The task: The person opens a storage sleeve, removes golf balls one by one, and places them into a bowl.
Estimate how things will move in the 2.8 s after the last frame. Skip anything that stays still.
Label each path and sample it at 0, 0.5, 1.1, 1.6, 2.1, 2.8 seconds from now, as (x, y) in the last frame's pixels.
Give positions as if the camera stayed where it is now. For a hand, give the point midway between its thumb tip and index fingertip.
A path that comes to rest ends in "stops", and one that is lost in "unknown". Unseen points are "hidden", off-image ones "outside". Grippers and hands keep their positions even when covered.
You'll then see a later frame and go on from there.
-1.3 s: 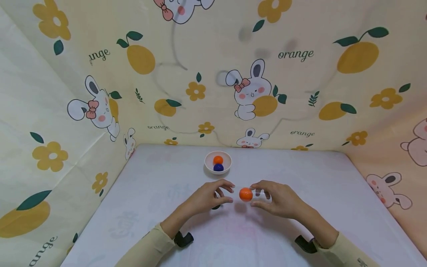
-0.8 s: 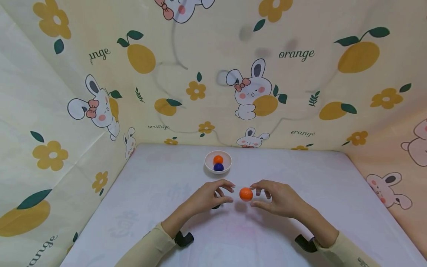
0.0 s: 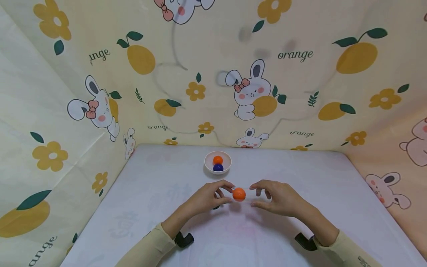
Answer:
orange golf ball: (239, 194) (231, 193) (227, 189) (222, 183) (219, 178) (215, 166)
left hand: (238, 195) (236, 195) (232, 190) (227, 183) (223, 179) (219, 166)

